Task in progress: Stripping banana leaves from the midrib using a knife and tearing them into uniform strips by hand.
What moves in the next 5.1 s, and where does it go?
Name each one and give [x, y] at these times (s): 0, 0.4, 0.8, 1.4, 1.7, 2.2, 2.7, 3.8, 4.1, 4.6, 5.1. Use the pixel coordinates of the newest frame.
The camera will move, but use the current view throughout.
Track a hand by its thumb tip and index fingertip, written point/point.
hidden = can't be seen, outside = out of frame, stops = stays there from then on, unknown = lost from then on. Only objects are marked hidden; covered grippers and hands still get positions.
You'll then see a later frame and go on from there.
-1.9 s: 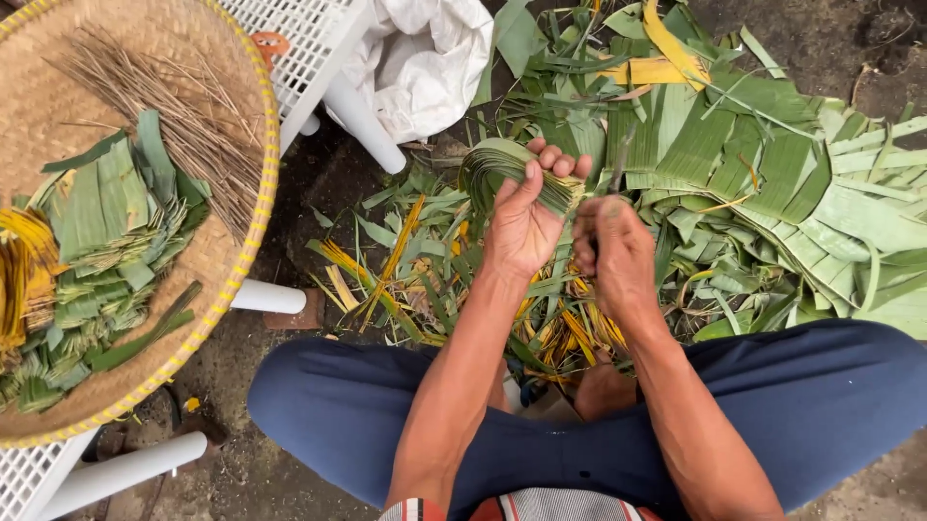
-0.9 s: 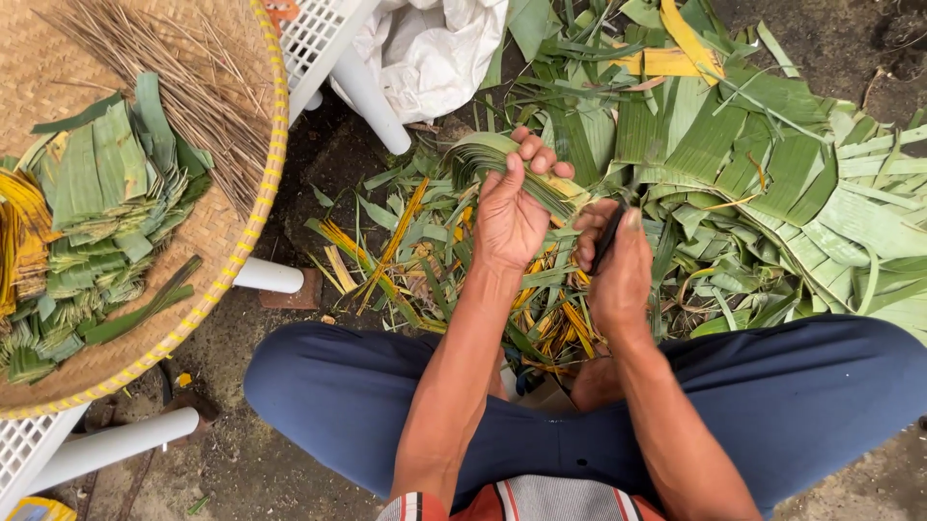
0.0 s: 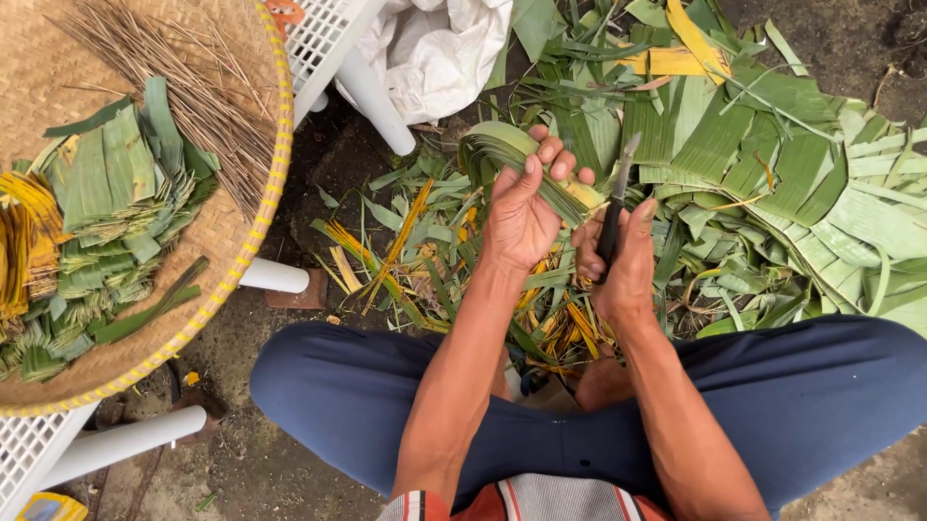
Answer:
small knife with black handle: [617, 198] [611, 205] [631, 213] [623, 229] [620, 235] [611, 205] [641, 183] [567, 158] [568, 139] [591, 145] [582, 153]
bundle of green banana leaf strips: [521, 156] [532, 170] [534, 191] [566, 254] [578, 240] [524, 206] [572, 145] [545, 137] [564, 121] [581, 132] [574, 142]
left hand: [534, 159]/[540, 129] [543, 176]/[557, 147] [553, 207]/[560, 202] [562, 286]/[551, 283] [565, 270]/[551, 251] [535, 219]/[525, 204] [581, 165]/[575, 154] [535, 157]/[544, 157] [545, 148]/[561, 141] [568, 155]/[582, 142] [555, 150]/[578, 159]
right hand: [663, 206]/[603, 224] [584, 227]/[577, 238] [619, 224]/[601, 235] [544, 239]/[573, 244] [581, 222]/[603, 240] [609, 219]/[609, 218] [657, 163]/[603, 188] [582, 150]/[569, 129] [584, 143]/[573, 111] [606, 146]/[588, 121] [598, 151]/[578, 141]

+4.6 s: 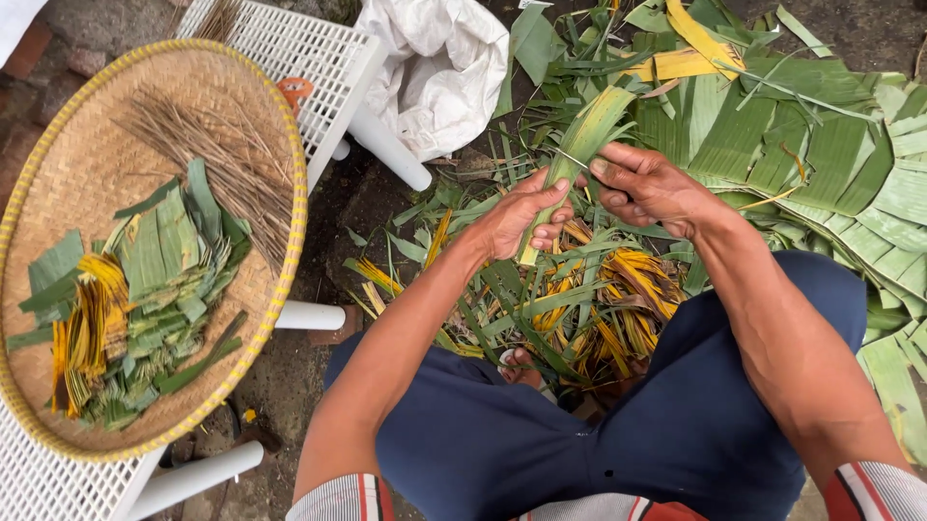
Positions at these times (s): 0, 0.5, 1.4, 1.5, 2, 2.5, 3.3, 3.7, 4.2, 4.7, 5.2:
small knife with black handle: [585, 168] [578, 176] [571, 176] [567, 182] [587, 171] [580, 172] [570, 174] [580, 185] [591, 198] [577, 200] [578, 199]
bundle of green banana leaf strips: [575, 156] [569, 166] [560, 170] [559, 173] [545, 242] [543, 241] [536, 252] [536, 263] [542, 269] [533, 275] [539, 276]
left hand: [565, 179]/[579, 164] [552, 176]/[577, 180] [530, 165]/[573, 189] [522, 162]/[571, 189] [541, 171]/[574, 169] [562, 211]/[569, 201] [555, 224]/[552, 221] [563, 239]/[561, 234] [562, 253]/[561, 250] [554, 257]/[556, 251] [558, 261]/[559, 255]
right hand: [599, 167]/[580, 146] [593, 172]/[573, 165] [587, 176]/[571, 164] [582, 181]/[580, 194] [595, 168]/[541, 151] [584, 178]/[538, 135] [586, 194]/[601, 198] [599, 201]/[598, 204] [611, 210]/[602, 215] [599, 220]/[596, 226] [604, 218]/[594, 220]

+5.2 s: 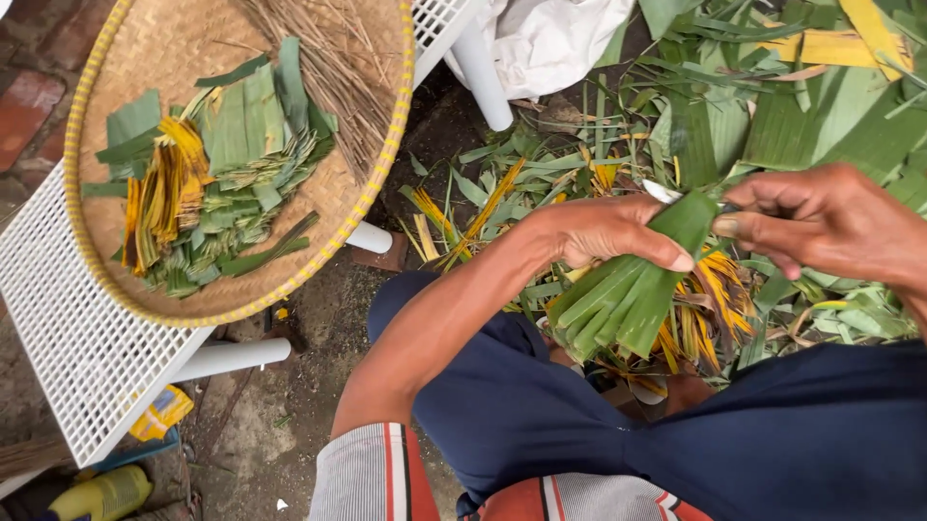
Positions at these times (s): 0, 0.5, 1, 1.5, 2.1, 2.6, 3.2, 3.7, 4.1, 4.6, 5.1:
small knife with black handle: [716, 204] [733, 221] [802, 154] [798, 163] hidden hidden hidden [732, 154] [776, 145] [753, 146] [758, 147]
bundle of green banana leaf strips: [645, 275] [640, 272] [696, 220] [746, 185] [839, 146] [847, 211] [738, 179] [685, 190] [646, 180] [669, 240] [676, 243]
small stack of cut green leaf strips: hidden hidden hidden [907, 66] [469, 156] [186, 119] [261, 138] stops
left hand: [676, 266]/[675, 259] [662, 279]/[667, 268] [729, 190]/[723, 183] [809, 111]/[755, 137] [502, 118]/[503, 91] [212, 129]/[197, 136] [659, 144]/[662, 125] [710, 130]/[722, 135] [641, 125]/[665, 119] [685, 183]/[709, 198] [676, 175]/[717, 201]
right hand: [738, 234]/[723, 233] [788, 220]/[776, 220] [810, 173]/[787, 186] [745, 176]/[749, 179] [841, 151]/[839, 152] [890, 190]/[876, 211] [731, 185]/[738, 181] [688, 186]/[694, 193] [731, 163]/[733, 161] [709, 171]/[715, 167] [723, 164]/[726, 167]

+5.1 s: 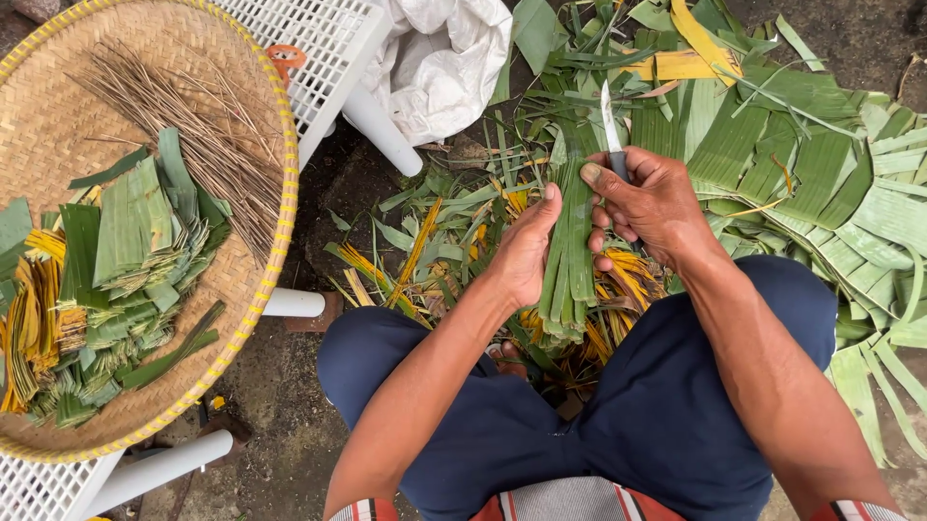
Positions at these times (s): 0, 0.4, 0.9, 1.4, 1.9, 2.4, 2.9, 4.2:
small knife with black handle: [614, 149] [613, 152] [604, 159] [609, 159] [580, 189] [610, 184] [597, 179] [593, 223]
bundle of green banana leaf strips: [569, 246] [577, 246] [575, 258] [575, 257] [545, 232] [547, 233] [565, 268] [542, 274]
left hand: [553, 184]/[595, 200] [570, 190]/[600, 196] [582, 197]/[600, 197] [583, 200]/[597, 202] [521, 169]/[534, 160] [520, 173]/[535, 167] [580, 225]/[603, 216] [576, 249]/[578, 243]
right hand: [589, 169]/[594, 170] [590, 174]/[597, 170] [577, 189]/[587, 177] [576, 182]/[586, 169] [563, 235]/[576, 194] [592, 222]/[602, 197] [581, 205]/[572, 182] [620, 243]/[592, 218]

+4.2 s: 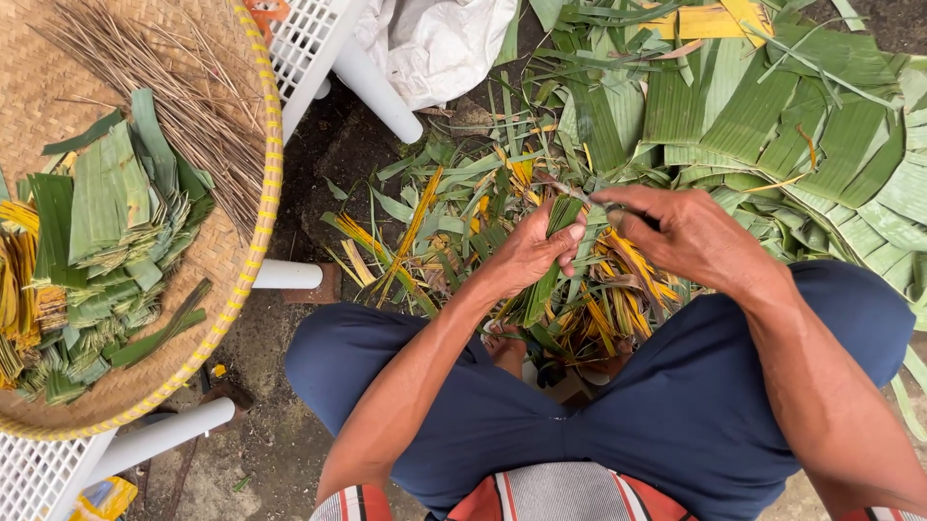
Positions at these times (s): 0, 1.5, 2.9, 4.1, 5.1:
small knife with black handle: [601, 204] [637, 204] hidden [719, 217] [658, 286]
bundle of green banana leaf strips: [547, 258] [527, 213] [551, 225] [607, 239] [547, 223]
left hand: [582, 231]/[585, 225] [581, 235]/[572, 186] [567, 232]/[563, 193] [642, 296]/[655, 220] [567, 247]/[569, 194]
right hand: [629, 225]/[600, 199] [611, 215]/[610, 220] [643, 279]/[616, 267] [650, 230]/[652, 233] [690, 285]/[626, 294]

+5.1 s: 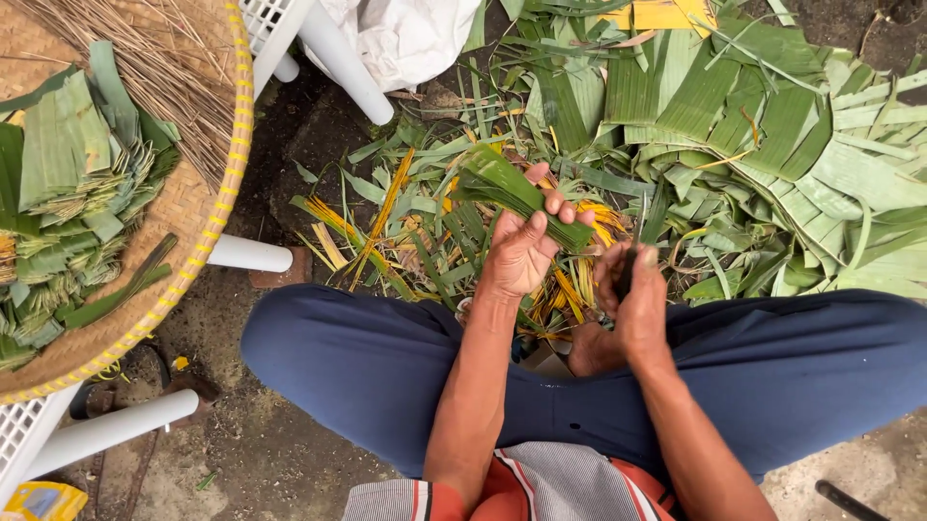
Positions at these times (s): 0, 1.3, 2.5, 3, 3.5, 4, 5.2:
small knife with black handle: [632, 253] [623, 240] [625, 181] [620, 177] [650, 200] [601, 227] [599, 237]
bundle of green banana leaf strips: [521, 194] [544, 195] [566, 163] [562, 171] [542, 193] [584, 204] [578, 223]
left hand: [542, 217]/[543, 165] [551, 206]/[561, 164] [559, 181]/[566, 203] [557, 233]/[550, 212] [547, 189]/[561, 193] [582, 223]/[564, 215] [578, 232]/[588, 235]
right hand: [662, 250]/[601, 263] [587, 247]/[584, 264] [558, 204]/[638, 164] [586, 212]/[624, 177] [669, 177]/[632, 182] [618, 221]/[604, 228] [614, 228]/[609, 232]

